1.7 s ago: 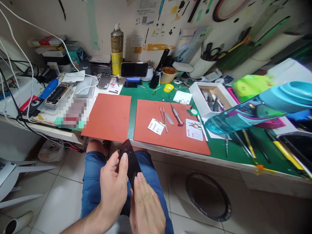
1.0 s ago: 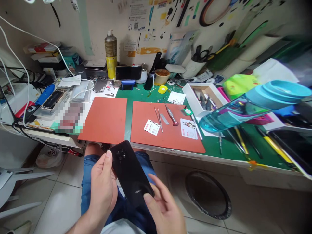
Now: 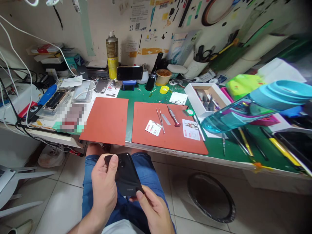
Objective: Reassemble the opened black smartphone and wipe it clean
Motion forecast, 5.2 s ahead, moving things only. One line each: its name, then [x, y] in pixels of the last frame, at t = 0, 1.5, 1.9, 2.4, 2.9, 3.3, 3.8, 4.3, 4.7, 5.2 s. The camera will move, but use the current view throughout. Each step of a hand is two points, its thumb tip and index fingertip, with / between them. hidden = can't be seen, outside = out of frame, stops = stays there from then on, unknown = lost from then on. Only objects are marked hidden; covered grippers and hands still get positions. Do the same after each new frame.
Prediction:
black smartphone: [125, 175] [131, 172] [122, 155] [125, 130] [122, 122] [122, 123] [122, 124] [121, 125] [121, 129] [131, 139]
left hand: [114, 155]/[116, 159] [125, 166]/[128, 162] [124, 160]/[120, 151] [131, 132]/[122, 128] [130, 122]/[120, 119] [120, 119]/[115, 115] [127, 121]/[118, 112] [129, 123]/[117, 112] [134, 133]/[114, 118] [123, 132]/[127, 131]
right hand: [137, 191]/[130, 186] [138, 187]/[135, 183] [129, 176]/[124, 174] [139, 140]/[129, 148] [143, 128]/[133, 137] [137, 144]/[125, 138] [139, 150]/[131, 137] [137, 148]/[130, 143] [139, 154]/[131, 139] [147, 147]/[139, 163]

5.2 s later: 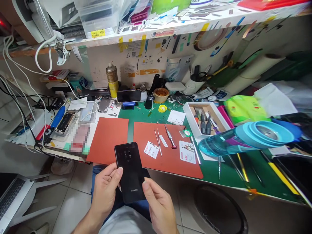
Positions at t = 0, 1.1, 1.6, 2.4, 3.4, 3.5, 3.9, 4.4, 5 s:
black smartphone: [131, 172] [122, 174] [123, 175] [124, 178] [129, 175] [129, 177] [127, 181] [133, 179] [127, 182]
left hand: [123, 169]/[127, 163] [121, 163]/[115, 143] [125, 166]/[118, 144] [127, 169]/[121, 146] [120, 163]/[119, 153] [119, 163]/[121, 168] [118, 167]/[122, 166] [125, 180]/[130, 174] [107, 162]/[113, 156]
right hand: [143, 181]/[138, 192] [131, 184]/[129, 178] [128, 184]/[124, 181] [128, 185]/[126, 183] [140, 186]/[132, 178] [139, 184]/[131, 178] [134, 192]/[126, 190] [140, 182]/[134, 177] [147, 169]/[144, 168]

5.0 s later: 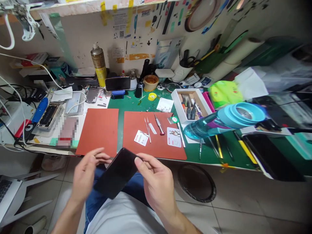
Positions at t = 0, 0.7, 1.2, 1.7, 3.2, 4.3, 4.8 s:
black smartphone: [116, 173] [95, 159] [96, 162] [97, 163] [96, 163] [93, 169] [99, 157]
left hand: [94, 156]/[102, 149] [102, 157]/[93, 145] [104, 160]/[92, 146] [106, 162]/[97, 149] [107, 160]/[96, 147] [112, 166]/[88, 147] [110, 159]/[95, 143]
right hand: [135, 158]/[133, 158] [119, 173]/[112, 165] [122, 167]/[117, 175] [127, 158]/[123, 180] [127, 161]/[119, 160] [131, 161]/[125, 171] [201, 171]/[207, 174]

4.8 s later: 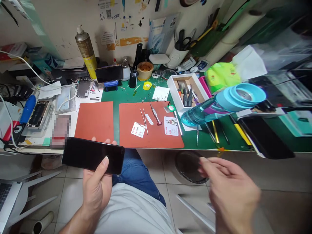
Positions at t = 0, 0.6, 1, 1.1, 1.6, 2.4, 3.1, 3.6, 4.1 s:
black smartphone: [93, 155] [106, 154] [101, 150] [101, 149] [109, 152] [101, 159] [98, 154] [103, 150] [104, 155]
left hand: [105, 156]/[89, 141] [120, 155]/[103, 138] [116, 149]/[99, 133] [115, 148]/[99, 133] [122, 152]/[105, 135] [123, 157]/[95, 138] [111, 153]/[93, 137] [113, 149]/[98, 135] [115, 154]/[102, 138]
right hand: [198, 158]/[204, 161] [138, 148]/[135, 155] [153, 160]/[150, 159] [184, 159]/[181, 160] [147, 159]/[142, 155] [142, 157]/[135, 166] [168, 158]/[166, 159] [184, 163]/[185, 176] [132, 168]/[128, 166]

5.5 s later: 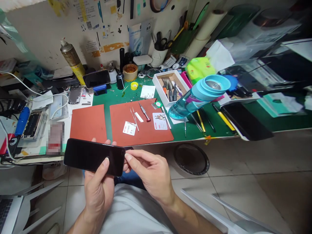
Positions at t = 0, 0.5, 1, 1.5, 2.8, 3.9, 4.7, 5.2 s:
black smartphone: [95, 157] [93, 157] [92, 157] [91, 156] [117, 142] [117, 145] [117, 174] [104, 164]
left hand: [105, 156]/[91, 142] [104, 156]/[91, 142] [103, 156]/[89, 142] [100, 154]/[86, 141] [109, 160]/[108, 145] [109, 155]/[109, 152] [112, 167]/[116, 159] [106, 157]/[99, 146]
right hand: [126, 155]/[122, 157] [124, 158]/[120, 155] [126, 154]/[119, 153] [158, 150]/[157, 149] [132, 151]/[130, 148] [131, 156]/[130, 151] [131, 163]/[128, 146] [115, 176]/[113, 171]

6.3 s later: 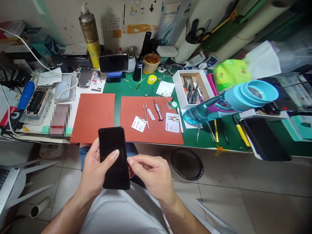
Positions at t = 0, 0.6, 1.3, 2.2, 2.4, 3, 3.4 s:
right hand: [128, 160]/[126, 170] [128, 161]/[123, 171] [128, 154]/[127, 170] [126, 162]/[121, 169] [127, 158]/[121, 166] [129, 151]/[124, 162] [130, 148]/[127, 164]

